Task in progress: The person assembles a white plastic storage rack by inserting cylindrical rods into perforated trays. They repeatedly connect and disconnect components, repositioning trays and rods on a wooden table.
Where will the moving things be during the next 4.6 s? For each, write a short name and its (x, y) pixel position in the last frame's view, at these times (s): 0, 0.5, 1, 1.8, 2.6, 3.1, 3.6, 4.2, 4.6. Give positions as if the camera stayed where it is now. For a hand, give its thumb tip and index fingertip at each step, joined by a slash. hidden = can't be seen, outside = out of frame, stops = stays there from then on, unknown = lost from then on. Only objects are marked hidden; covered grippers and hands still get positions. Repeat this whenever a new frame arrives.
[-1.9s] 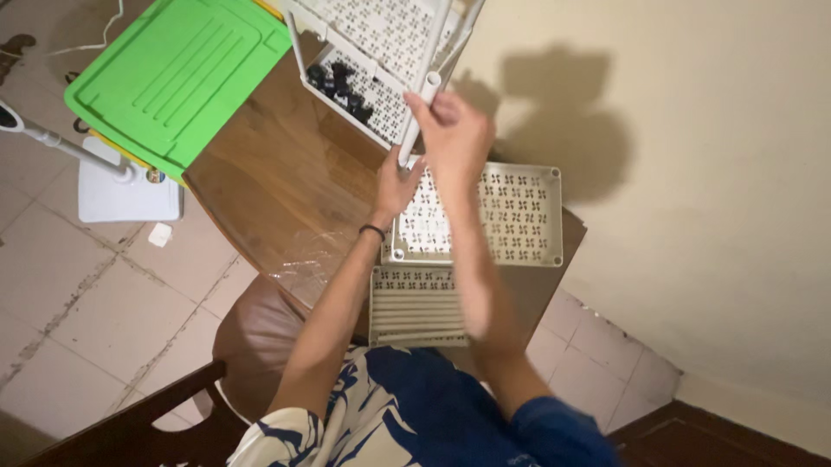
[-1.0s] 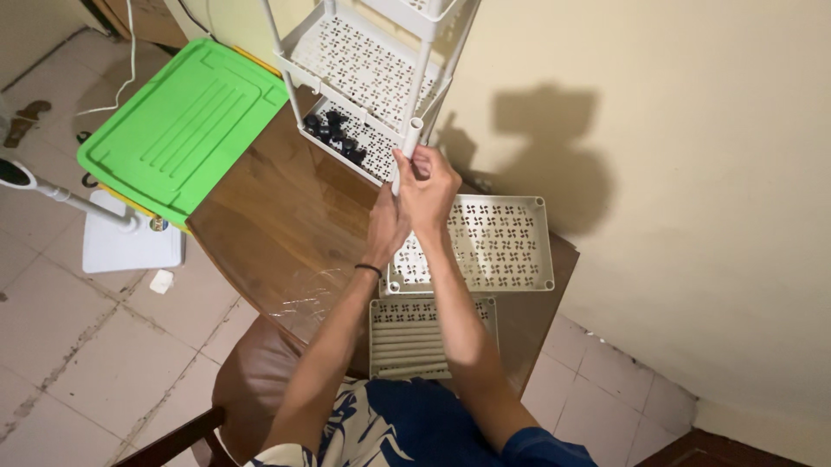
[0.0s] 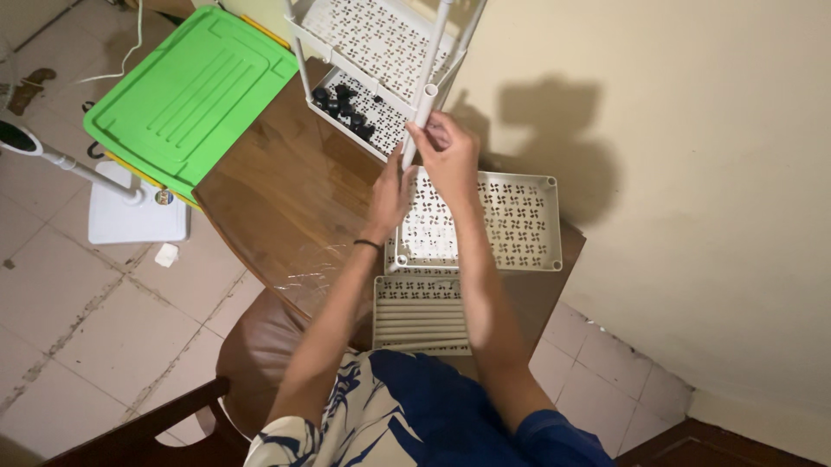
white plastic rod: (418, 127) (427, 127) (433, 132) (426, 139) (424, 144) (429, 145) (431, 143) (431, 138) (418, 123)
left hand: (412, 168)/(400, 146) (412, 169)/(410, 149) (417, 173)/(407, 158) (414, 162)/(418, 138) (411, 165)/(415, 131) (413, 164)/(413, 139) (415, 167)/(415, 139) (411, 167)/(409, 144) (420, 155)/(404, 129)
right hand: (410, 128)/(416, 111) (414, 125)/(422, 121) (419, 135)/(420, 126) (406, 227)/(419, 197) (404, 227)/(416, 195) (405, 228)/(417, 196) (405, 227)/(418, 195) (404, 227)/(417, 195) (401, 221)/(416, 190)

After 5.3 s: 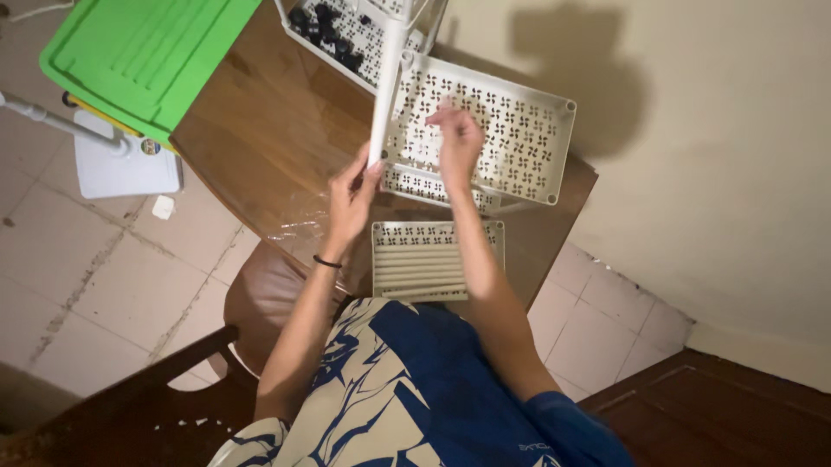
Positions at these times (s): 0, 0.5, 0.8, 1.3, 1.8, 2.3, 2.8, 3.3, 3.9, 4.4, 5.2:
white plastic rod: (386, 93) (438, 223) (439, 258) (430, 284) (399, 281) (399, 281) (399, 281) (398, 265) hidden hidden hidden
white perforated tray holding rods: (438, 261) (438, 261) (438, 261) (438, 261) (416, 258) (411, 248) (404, 240) (391, 249) (425, 246) (440, 233) (441, 225)
left hand: (380, 165)/(375, 139) (399, 239)/(402, 219) (403, 268)/(408, 252) (402, 288)/(398, 278) (387, 291)/(351, 247) (369, 281)/(343, 243) (366, 269)/(350, 220) (365, 253)/(359, 226) (402, 242)/(402, 208) (407, 229)/(403, 203) (402, 199)/(403, 197)
right hand: (444, 106)/(431, 118) (533, 172)/(511, 186) (485, 238)/(487, 232) (468, 278)/(475, 272) (461, 274)/(468, 252) (444, 268)/(454, 251) (441, 270)/(448, 254) (470, 285)/(475, 274) (477, 235)/(475, 220) (477, 227)/(474, 211) (524, 219)/(528, 211)

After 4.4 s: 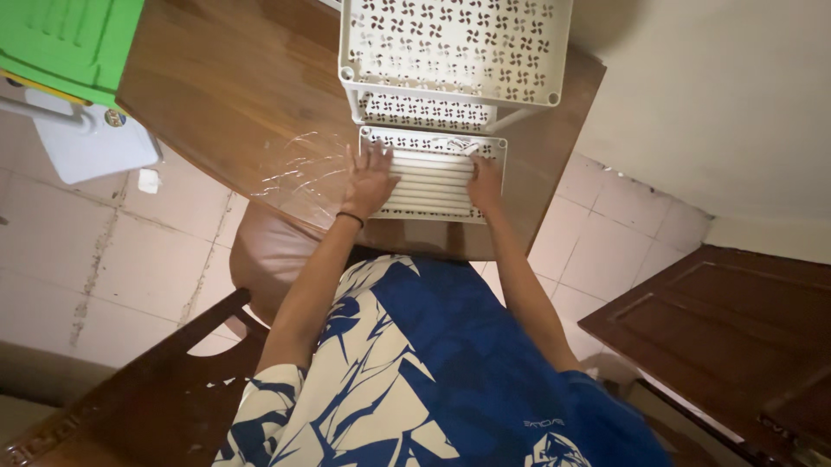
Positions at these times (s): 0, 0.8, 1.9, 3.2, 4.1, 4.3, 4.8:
two-tier white plastic rack: (451, 54) (451, 54) (439, 29) (436, 120) (439, 111) (447, 113) (450, 114)
left hand: (400, 175)/(390, 147) (386, 142)/(387, 140) (338, 61)/(324, 43) (326, 97)/(311, 56) (320, 115)/(300, 74) (329, 110)/(305, 73) (330, 85)/(298, 39)
right hand: (475, 162)/(470, 145) (525, 146)/(529, 135) (516, 107)/(519, 91) (573, 132)/(554, 129) (585, 132)/(591, 115) (591, 129)/(595, 106) (579, 114)/(595, 84)

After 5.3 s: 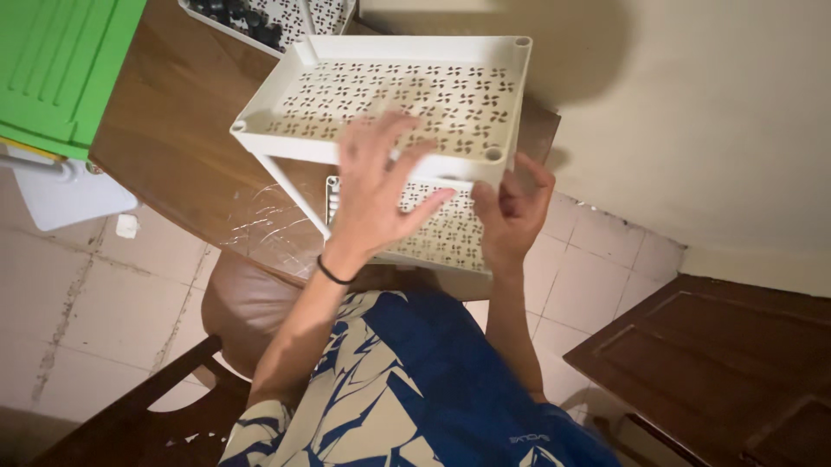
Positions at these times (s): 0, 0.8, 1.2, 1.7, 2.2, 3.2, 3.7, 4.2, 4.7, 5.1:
two-tier white plastic rack: (403, 145) (439, 168) (442, 167) (430, 179) (435, 180) (425, 188) (439, 189) (444, 195) (423, 191) (426, 186)
left hand: (447, 186)/(429, 146) (449, 129)/(426, 162) (439, 125)/(417, 163) (406, 118)/(402, 161) (405, 133)/(389, 168) (313, 120)/(315, 163) (369, 143)/(365, 177) (414, 189)/(380, 190) (417, 188)/(381, 195) (416, 177)/(384, 190)
right hand: (483, 184)/(518, 158) (432, 195)/(422, 200) (426, 192)/(418, 195) (419, 198)/(412, 204) (409, 198)/(395, 206) (460, 210)/(459, 165) (394, 216)/(395, 200) (409, 207)/(408, 207) (415, 209)/(412, 208) (419, 202)/(413, 191)

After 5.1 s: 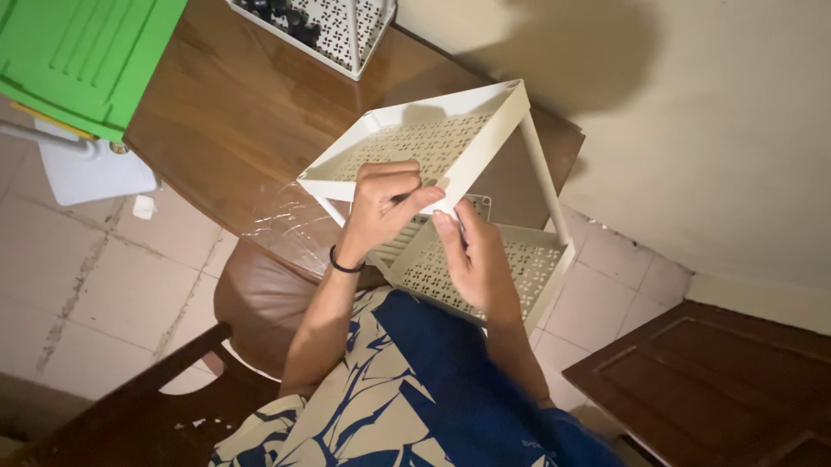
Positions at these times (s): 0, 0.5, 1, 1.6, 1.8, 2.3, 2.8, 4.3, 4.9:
two-tier white plastic rack: (448, 201) (462, 202) (466, 202) (472, 200) (455, 203) (447, 202) (452, 206) (457, 191) (456, 197)
left hand: (439, 191)/(406, 201) (445, 190)/(412, 202) (423, 157)/(396, 178) (429, 170)/(399, 190) (392, 153)/(375, 179) (363, 148)/(353, 174) (377, 176)/(358, 187) (538, 157)/(494, 174) (524, 143)/(496, 173)
right hand: (440, 217)/(435, 204) (452, 217)/(439, 211) (448, 233)/(443, 230) (452, 220)/(452, 213) (487, 231)/(483, 216) (522, 153)/(533, 140) (530, 159)/(518, 153) (511, 189)/(498, 197) (505, 195)/(493, 200)

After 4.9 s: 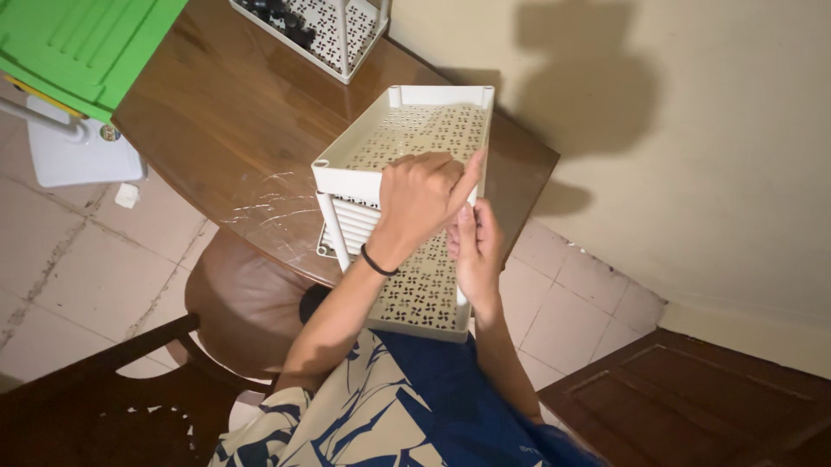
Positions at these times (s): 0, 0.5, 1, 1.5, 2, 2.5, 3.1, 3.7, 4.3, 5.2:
two-tier white plastic rack: (413, 208) (411, 204) (405, 204) (411, 210) (445, 202) (437, 205) (422, 216) (429, 219) (422, 217) (419, 219)
left hand: (477, 159)/(451, 187) (417, 106)/(410, 160) (466, 135)/(439, 179) (483, 214)/(446, 200) (418, 147)/(403, 137) (371, 128)/(350, 118) (500, 169)/(473, 152) (549, 168)/(513, 189) (553, 173)/(509, 205) (553, 180)/(510, 201)
right hand: (464, 209)/(453, 213) (466, 229)/(461, 204) (463, 214)/(448, 204) (498, 159)/(515, 146) (564, 169)/(562, 158) (529, 215)/(543, 204) (511, 217)/(517, 201) (537, 211)/(517, 217) (526, 214)/(515, 219) (540, 221)/(522, 207)

